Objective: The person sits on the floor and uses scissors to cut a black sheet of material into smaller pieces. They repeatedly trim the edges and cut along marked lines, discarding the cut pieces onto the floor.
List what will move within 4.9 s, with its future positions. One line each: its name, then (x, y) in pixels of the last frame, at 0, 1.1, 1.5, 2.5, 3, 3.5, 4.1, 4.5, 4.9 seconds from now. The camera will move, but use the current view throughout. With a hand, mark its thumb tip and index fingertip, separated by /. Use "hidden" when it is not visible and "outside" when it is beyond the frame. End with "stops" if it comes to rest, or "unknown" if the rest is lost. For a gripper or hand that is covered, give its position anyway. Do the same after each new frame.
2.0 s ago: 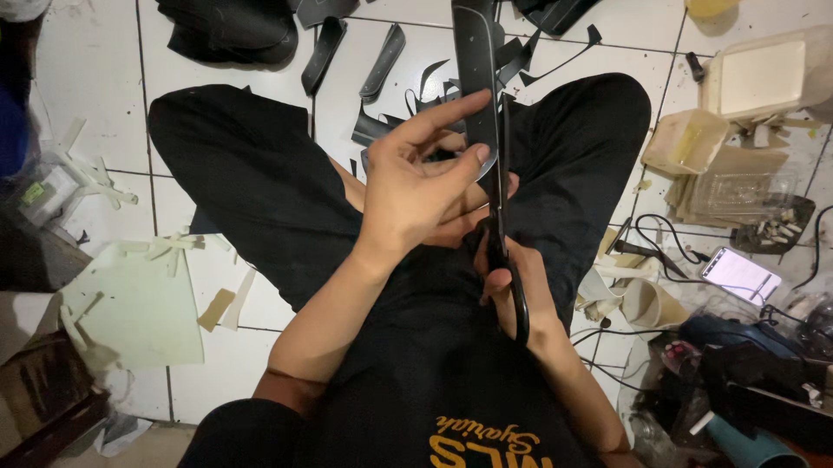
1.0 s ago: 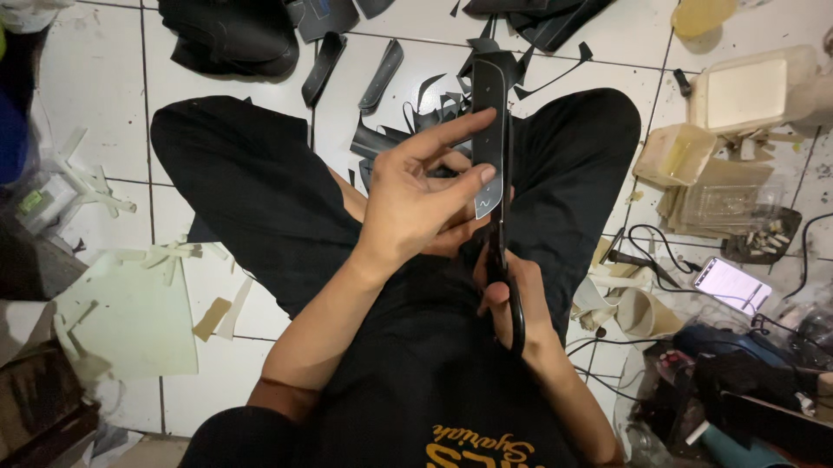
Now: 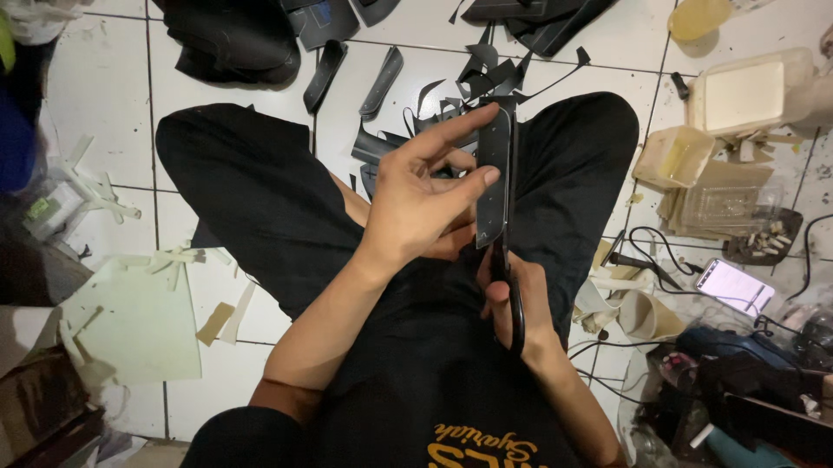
large black scissors: (506, 242) (508, 236) (502, 242) (534, 216) (529, 210) (524, 206) (546, 219) (549, 211) (494, 251)
black piece with rounded corners: (493, 175) (485, 206) (458, 197) (376, 118) (389, 73) (384, 87) stops
narrow black rectangular strip: hidden hidden hidden hidden hidden hidden (388, 91) (388, 94) (433, 99)
left hand: (492, 173)/(488, 112) (493, 167)/(495, 172) (478, 156)/(486, 172) (370, 119)/(375, 112) (397, 86)/(371, 65) (444, 119)/(440, 118) (384, 73)/(403, 71) (399, 116)/(392, 87) (444, 134)/(448, 98)
right hand: (497, 293)/(486, 288) (504, 308)/(476, 286) (510, 312)/(480, 300) (533, 219)/(509, 250) (529, 210)/(508, 245) (502, 215)/(494, 239) (504, 245)/(515, 235) (520, 244)/(540, 240) (486, 291)/(469, 264)

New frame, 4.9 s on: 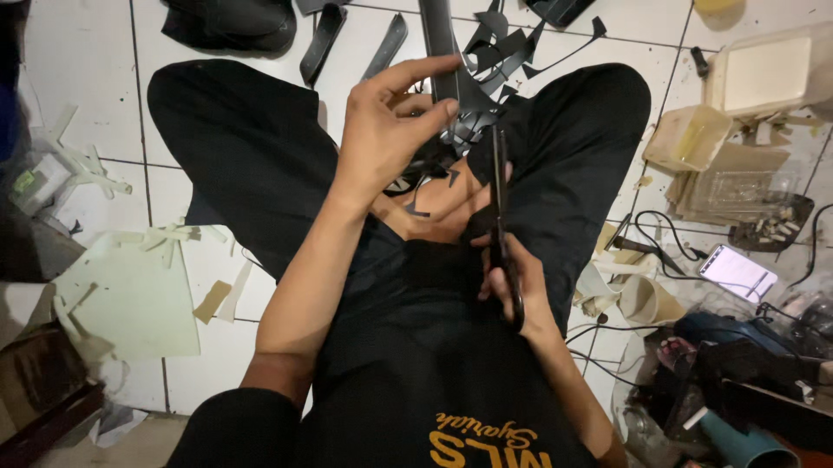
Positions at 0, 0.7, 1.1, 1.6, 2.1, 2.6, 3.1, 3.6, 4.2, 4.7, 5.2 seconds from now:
narrow black rectangular strip: (442, 62) (486, 68) (489, 70) (489, 74) (492, 99) (485, 106) (492, 135) (493, 151) (500, 168) (503, 178) (456, 132)
left hand: (453, 102)/(459, 61) (491, 140)/(494, 97) (492, 141)/(498, 95) (493, 143)/(499, 97) (496, 154)/(500, 101) (501, 161)/(496, 86) (496, 159)/(500, 100) (500, 143)/(494, 73) (501, 158)/(502, 94) (508, 169)/(503, 114) (459, 144)/(479, 146)
right hand: (492, 273)/(474, 244) (505, 283)/(482, 258) (506, 285)/(486, 259) (506, 281)/(489, 268) (513, 289)/(483, 267) (502, 291)/(489, 280) (505, 293)/(489, 282) (505, 295)/(487, 280) (502, 281)/(489, 275) (495, 268)/(489, 276) (508, 299)/(486, 276)

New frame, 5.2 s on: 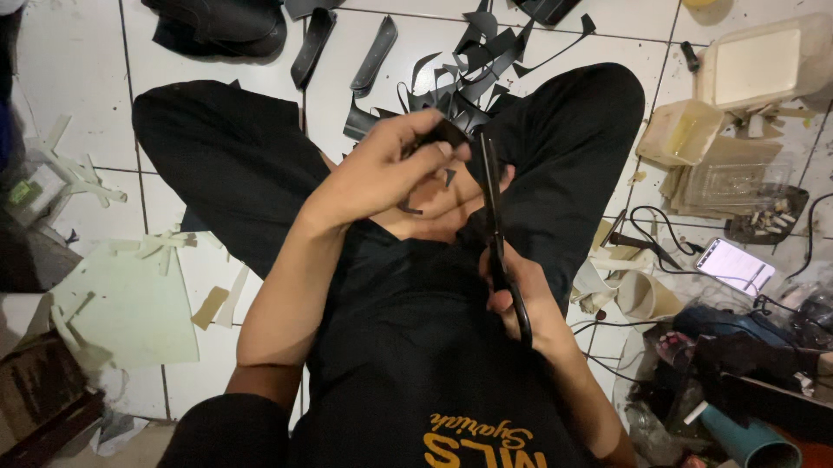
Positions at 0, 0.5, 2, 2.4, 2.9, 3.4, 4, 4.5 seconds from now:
large black scissors: (496, 234) (493, 238) (566, 163) (576, 158) (485, 226) (491, 222) (492, 228) (489, 238)
narrow black rectangular strip: (445, 135) (445, 163) (454, 159) (504, 139) (437, 57) (463, 81) (465, 82) (458, 94)
left hand: (449, 148)/(468, 149) (461, 183)/(457, 201) (486, 219)/(477, 210) (483, 198)/(490, 159) (457, 120)/(459, 83) (473, 156)/(479, 108) (478, 158)/(484, 111) (468, 134)/(470, 84)
right hand: (501, 300)/(480, 278) (502, 305)/(490, 283) (490, 201)/(507, 191) (492, 200)/(513, 187) (472, 283)/(460, 249) (492, 287)/(470, 267) (497, 292)/(481, 284) (494, 298)/(483, 293)

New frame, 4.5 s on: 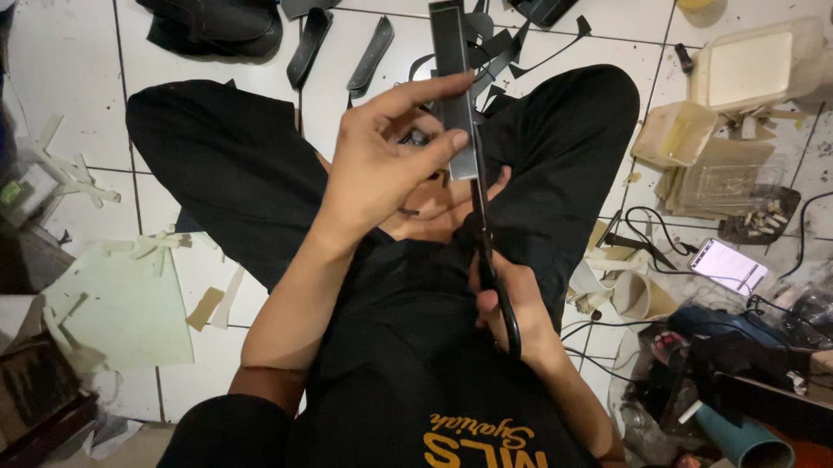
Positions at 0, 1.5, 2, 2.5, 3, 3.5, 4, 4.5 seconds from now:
large black scissors: (485, 238) (492, 241) (500, 240) (495, 236) (494, 239) (488, 241) (506, 218) (550, 195)
narrow black rectangular strip: (454, 94) (473, 158) (483, 186) (478, 185) (428, 147) (431, 156) (411, 128) (352, 37)
left hand: (464, 134)/(466, 84) (479, 165)/(465, 77) (484, 175)/(479, 108) (481, 170)/(475, 109) (436, 153)/(444, 163) (448, 168)/(448, 184) (403, 129)/(417, 125) (374, 40)/(370, 43)
right hand: (490, 298)/(479, 293) (490, 298)/(482, 292) (494, 287)/(476, 282) (480, 276)/(480, 284) (503, 301)/(482, 281) (491, 305)/(493, 287) (498, 243)/(493, 263) (554, 202)/(522, 227)

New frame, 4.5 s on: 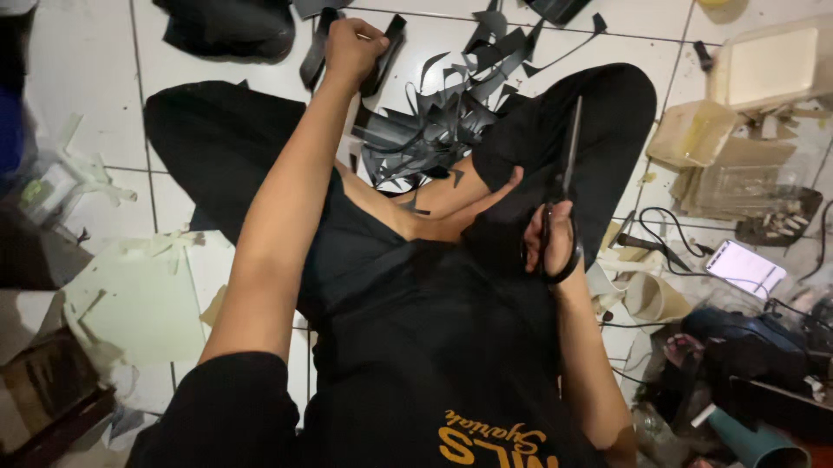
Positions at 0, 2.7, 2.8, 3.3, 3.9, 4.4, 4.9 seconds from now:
large black scissors: (564, 198) (560, 182) (563, 187) (508, 220) (527, 214) (550, 186) (506, 243)
narrow black rectangular strip: (364, 36) hidden (428, 14) stops
wide black piece with marked lines: hidden hidden outside (489, 62) (470, 97) (490, 179) (441, 193)
right hand: (568, 205)/(534, 230) (564, 185)/(531, 219) (562, 186)/(529, 220) (527, 244)/(466, 237) (516, 236)/(505, 252) (476, 227)/(501, 207) (511, 302)/(486, 272)

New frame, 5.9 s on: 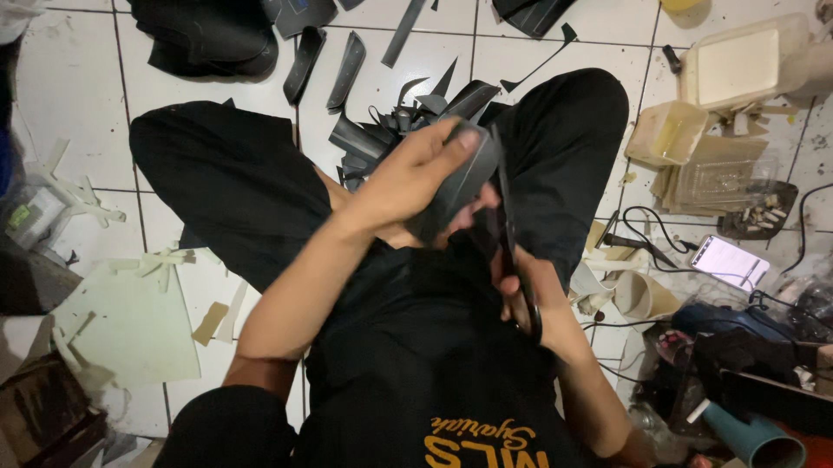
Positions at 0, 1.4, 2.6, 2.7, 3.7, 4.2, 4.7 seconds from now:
large black scissors: (508, 234) (492, 207) (474, 223) (476, 221) (483, 220) stops
wide black piece with marked lines: (456, 182) (409, 132) (455, 73) (455, 77) (461, 90) (470, 121) (463, 126)
left hand: (476, 141)/(491, 157) (473, 136)/(468, 100) (459, 145)/(462, 83) (462, 151)/(466, 92) (469, 155)/(472, 94) (476, 164)/(473, 98) (467, 154)/(461, 73)
right hand: (507, 280)/(497, 284) (488, 267)/(475, 250) (474, 282)/(450, 252) (478, 281)/(452, 253) (481, 285)/(474, 278) (486, 282)/(464, 273) (479, 282)/(474, 280)

